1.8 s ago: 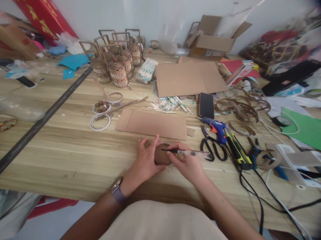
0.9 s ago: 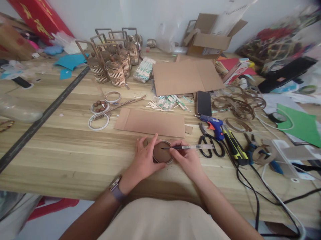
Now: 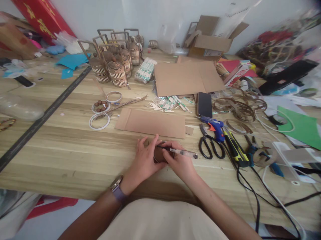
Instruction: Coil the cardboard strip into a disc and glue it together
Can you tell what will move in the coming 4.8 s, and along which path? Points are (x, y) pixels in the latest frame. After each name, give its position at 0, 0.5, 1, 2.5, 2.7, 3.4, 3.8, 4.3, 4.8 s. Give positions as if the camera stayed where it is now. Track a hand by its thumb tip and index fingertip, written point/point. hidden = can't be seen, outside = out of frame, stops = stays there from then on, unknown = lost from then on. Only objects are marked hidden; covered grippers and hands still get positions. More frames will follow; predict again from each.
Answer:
clear pen with black grip: (178, 152) (177, 157) (177, 153) (185, 162) (184, 162) (184, 164) (194, 160) (206, 155) (199, 148)
right hand: (165, 150)/(162, 148) (163, 157)/(161, 157) (162, 154)/(160, 154) (171, 160)/(170, 151) (172, 158)/(171, 151) (173, 160)/(169, 152) (184, 148)/(175, 145) (187, 150)/(180, 146) (186, 150)/(185, 150)

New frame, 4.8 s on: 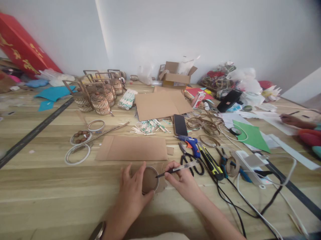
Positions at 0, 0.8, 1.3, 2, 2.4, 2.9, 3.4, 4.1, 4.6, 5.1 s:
clear pen with black grip: (178, 169) (159, 168) (155, 164) (153, 160) (150, 158) (150, 158) (164, 170) (159, 172) (164, 191) (164, 171)
left hand: (145, 189)/(145, 165) (150, 190)/(144, 164) (150, 191)/(145, 165) (148, 193)/(144, 166) (149, 191)/(144, 166) stops
right hand: (166, 173)/(165, 174) (151, 178)/(153, 181) (151, 179)/(153, 182) (156, 174)/(154, 177) (153, 170)/(153, 171) (146, 166)/(148, 167) (155, 175)/(152, 175) (150, 178)/(147, 178) (157, 178)/(154, 180) (154, 172)/(152, 174)

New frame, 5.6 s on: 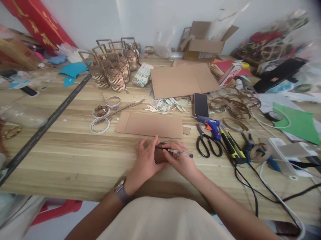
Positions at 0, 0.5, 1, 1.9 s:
clear pen with black grip: (176, 152) (176, 152) (175, 155) (158, 136)
right hand: (164, 149)/(161, 149) (165, 150)/(163, 150) (164, 156)/(161, 155) (163, 146)/(166, 150)

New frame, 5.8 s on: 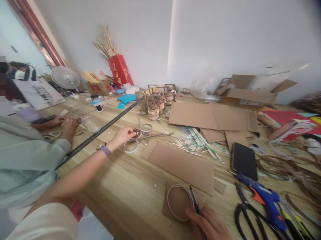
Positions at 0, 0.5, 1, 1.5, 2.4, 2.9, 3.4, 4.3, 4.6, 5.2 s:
clear pen with black grip: hidden (200, 214) (202, 213) (193, 183) (197, 190) (211, 205) (208, 206) (203, 209) (201, 208) (201, 207)
white tape roll: (131, 145) (131, 147) (139, 147) (155, 165) (149, 124) (151, 122) hidden hidden (156, 129) (157, 126)
white tape roll: (146, 128) (146, 128) (146, 128) (146, 128) (146, 128) (146, 128) hidden hidden (156, 131) (157, 128)
narrow corrugated cardboard strip: (150, 136) (150, 136) (152, 142) (171, 158) (165, 172) stops
left hand: (136, 133)/(134, 132) (135, 153)/(130, 149) (136, 152)/(134, 147) (152, 179)/(155, 165) (150, 123)/(149, 120) (151, 122)/(150, 120) unknown

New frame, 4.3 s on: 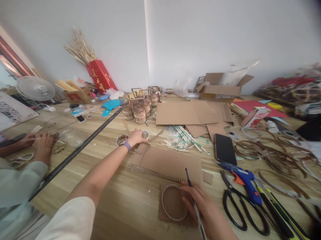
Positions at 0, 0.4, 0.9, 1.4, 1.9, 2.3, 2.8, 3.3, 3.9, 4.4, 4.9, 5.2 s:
clear pen with black grip: (195, 203) (193, 203) (193, 201) (196, 216) (191, 227) (190, 226) (200, 209) (209, 195) (203, 206) (185, 206) (221, 133) (217, 129)
thin white ring: (175, 203) (175, 203) (175, 203) (175, 203) (172, 202) (172, 202) (185, 187) (195, 174) (188, 182) (170, 196) (173, 193) (173, 193)
small cardboard scrap: (177, 205) (177, 205) (177, 205) (177, 205) (177, 205) (177, 205) (177, 205) (178, 208) (136, 196) (134, 193) stops
large creased cardboard sheet: (191, 113) (191, 113) (191, 113) (191, 113) (191, 113) (191, 113) (191, 113) (191, 113) (191, 113) (191, 113) (188, 111) (186, 108)
rectangular cardboard flap: (217, 130) (217, 130) (217, 130) (217, 130) (217, 130) (217, 130) (217, 130) (217, 130) (217, 130) (217, 130) (219, 126) (215, 120)
right hand: (186, 196)/(180, 191) (184, 197)/(178, 192) (185, 197)/(179, 192) (182, 211)/(180, 207) (183, 219)/(178, 226) (182, 216)/(178, 221) unknown

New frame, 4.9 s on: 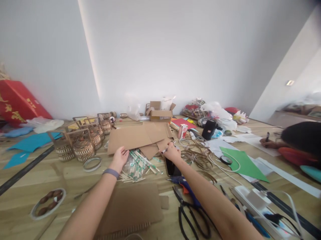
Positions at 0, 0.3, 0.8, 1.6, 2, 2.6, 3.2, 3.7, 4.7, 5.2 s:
clear pen with black grip: (166, 149) (164, 146) (167, 138) (142, 196) (133, 200) (140, 200) (148, 194) outside outside outside
thin white ring: (133, 237) (133, 237) (133, 237) (133, 237) (133, 237) (133, 237) outside outside outside outside
rectangular cardboard flap: (165, 143) (162, 138) (170, 125) (115, 199) (109, 204) (114, 205) (119, 199) outside outside outside
left hand: (124, 141)/(125, 140) (119, 136)/(120, 136) (114, 140)/(115, 141) (81, 183)/(82, 183) (81, 214)/(81, 206) (82, 223)/(86, 208) outside outside outside outside
right hand: (161, 150)/(166, 145) (160, 145)/(163, 142) (167, 138)/(171, 137) (141, 215)/(137, 199) (134, 221)/(130, 205) (139, 224)/(134, 202) (144, 215)/(142, 198) outside outside outside

